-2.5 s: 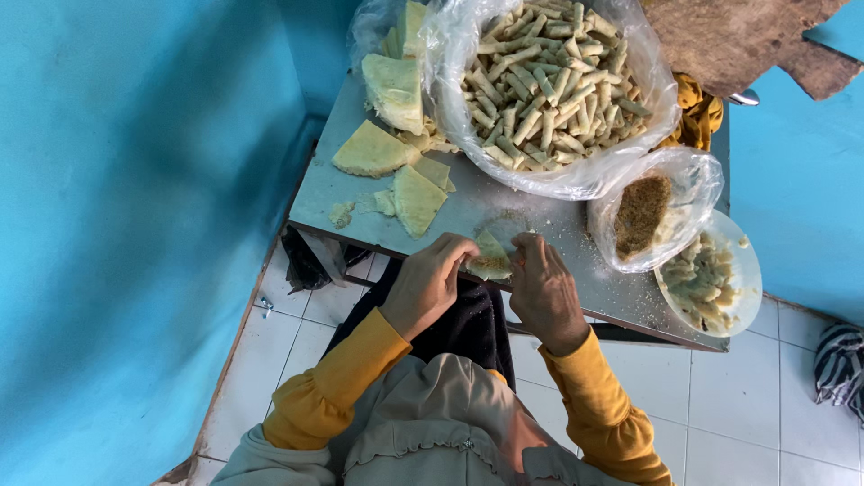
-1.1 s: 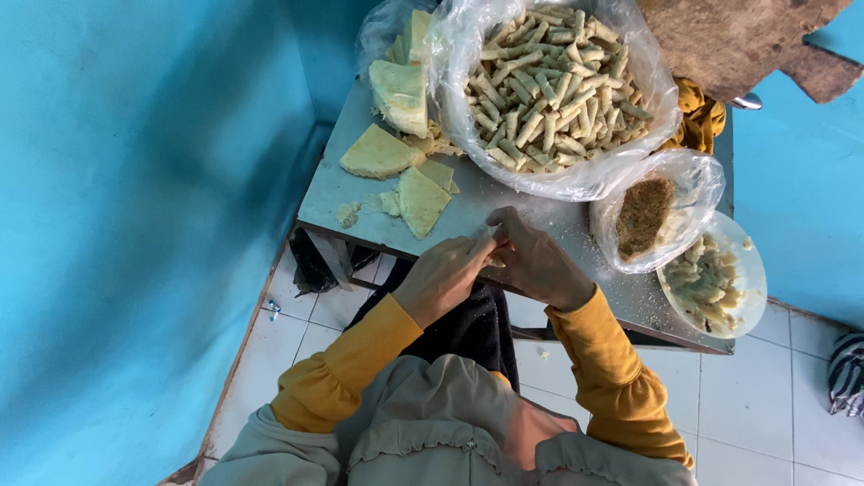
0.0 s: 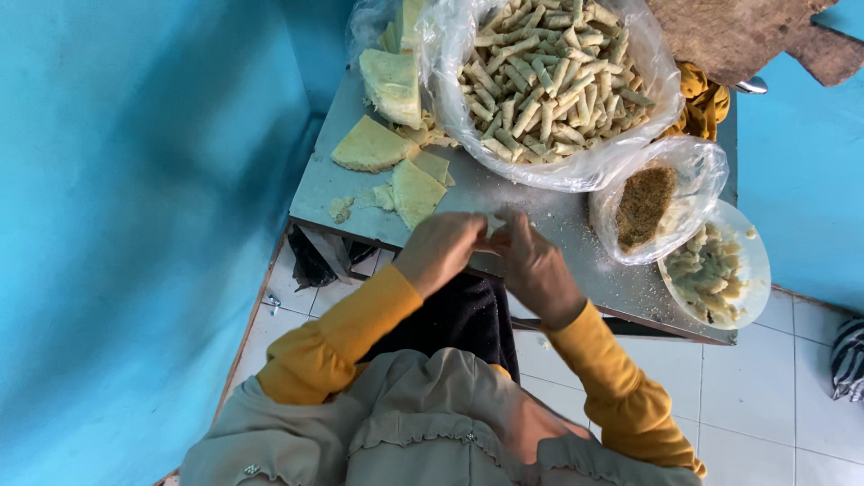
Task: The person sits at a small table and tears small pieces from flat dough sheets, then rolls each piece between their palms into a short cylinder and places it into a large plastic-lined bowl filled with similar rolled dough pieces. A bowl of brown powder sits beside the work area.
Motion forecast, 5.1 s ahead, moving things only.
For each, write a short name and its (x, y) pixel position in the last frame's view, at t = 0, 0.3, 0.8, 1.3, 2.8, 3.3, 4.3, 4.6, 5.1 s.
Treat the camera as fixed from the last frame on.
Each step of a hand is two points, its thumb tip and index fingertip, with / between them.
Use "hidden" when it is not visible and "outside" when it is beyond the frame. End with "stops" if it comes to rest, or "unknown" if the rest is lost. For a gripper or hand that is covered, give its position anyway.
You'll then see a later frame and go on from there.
filled dough wrapper roll: hidden hidden hidden hidden (478, 248) (477, 264) (491, 248) (494, 258) (493, 256)
thin stack of triangular dough sheets: (416, 193) (416, 193) (416, 193) (417, 183) (480, 224) (474, 239) (426, 165) stops
left hand: (478, 238)/(476, 233) (467, 250)/(473, 238) (472, 268)/(472, 251) (444, 218)/(432, 177) (469, 249)/(474, 235) (471, 253)/(470, 254) (471, 283)/(473, 258) (476, 286)/(474, 269) (467, 279)/(473, 261)
right hand: (499, 233)/(509, 199) (508, 248)/(502, 226) (508, 257)/(502, 224) (498, 231)/(495, 188) (497, 248)/(512, 219) (494, 258)/(511, 238) (543, 280)/(527, 249) (675, 337)/(696, 302) (661, 324)/(669, 294)

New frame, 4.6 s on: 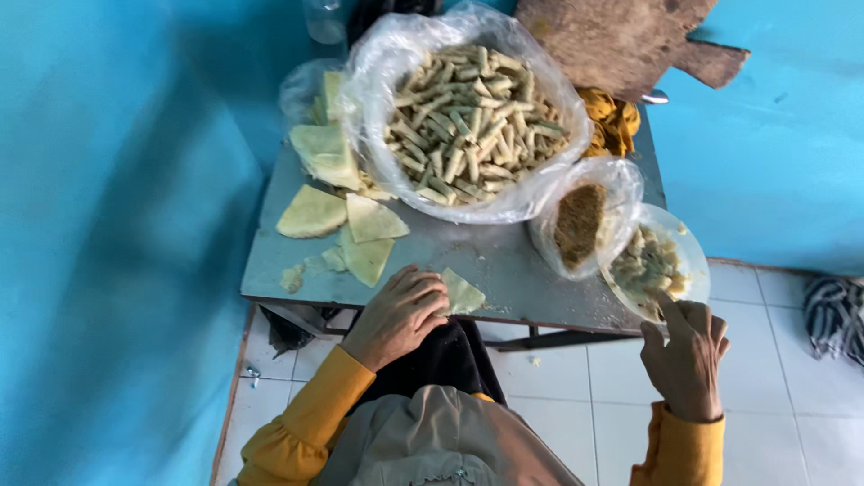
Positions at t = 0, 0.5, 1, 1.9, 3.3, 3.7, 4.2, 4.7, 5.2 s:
left hand: (448, 324)/(443, 308) (438, 319)/(440, 300) (441, 321)/(443, 304) (445, 322)/(446, 309) (442, 309)/(434, 301) (441, 309)/(433, 302) (443, 305)/(448, 296) (458, 309)/(457, 302) (452, 298)/(456, 287)
right hand: (648, 335)/(658, 298) (633, 325)/(633, 295) (638, 312)/(635, 295) (493, 329)/(473, 307) (482, 277)/(481, 267) (493, 293)/(488, 269) (496, 286)/(484, 254) (475, 297)/(471, 261) (465, 287)/(454, 237)

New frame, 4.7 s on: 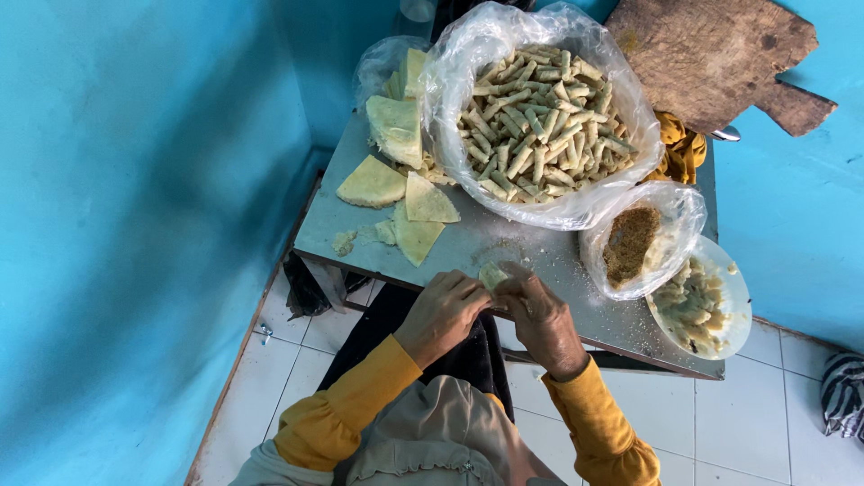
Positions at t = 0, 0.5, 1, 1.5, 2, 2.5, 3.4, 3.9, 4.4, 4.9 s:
filled dough wrapper roll: (494, 281) (491, 274) (487, 273) (491, 278) (487, 277) (490, 254) hidden hidden hidden hidden
thin stack of triangular dough sheets: (428, 201) (428, 201) (428, 201) (428, 201) (428, 201) (428, 201) (479, 268) (493, 280) (486, 306) (497, 304)
left hand: (485, 305)/(486, 297) (479, 293)/(486, 283) (475, 285)/(478, 277) (475, 281)/(474, 277) (474, 303)/(473, 274) (421, 241)/(419, 215) (444, 258)/(468, 258) (479, 292)/(491, 282) (485, 298)/(486, 293) (489, 303)/(490, 296)
right hand: (503, 296)/(507, 260) (495, 285)/(494, 234) (499, 276)/(499, 234) (504, 273)/(507, 245) (506, 292)/(498, 258) (499, 257)/(497, 218) (508, 266)/(513, 230) (497, 300)/(524, 268) (503, 308)/(519, 272) (512, 299)/(517, 271)

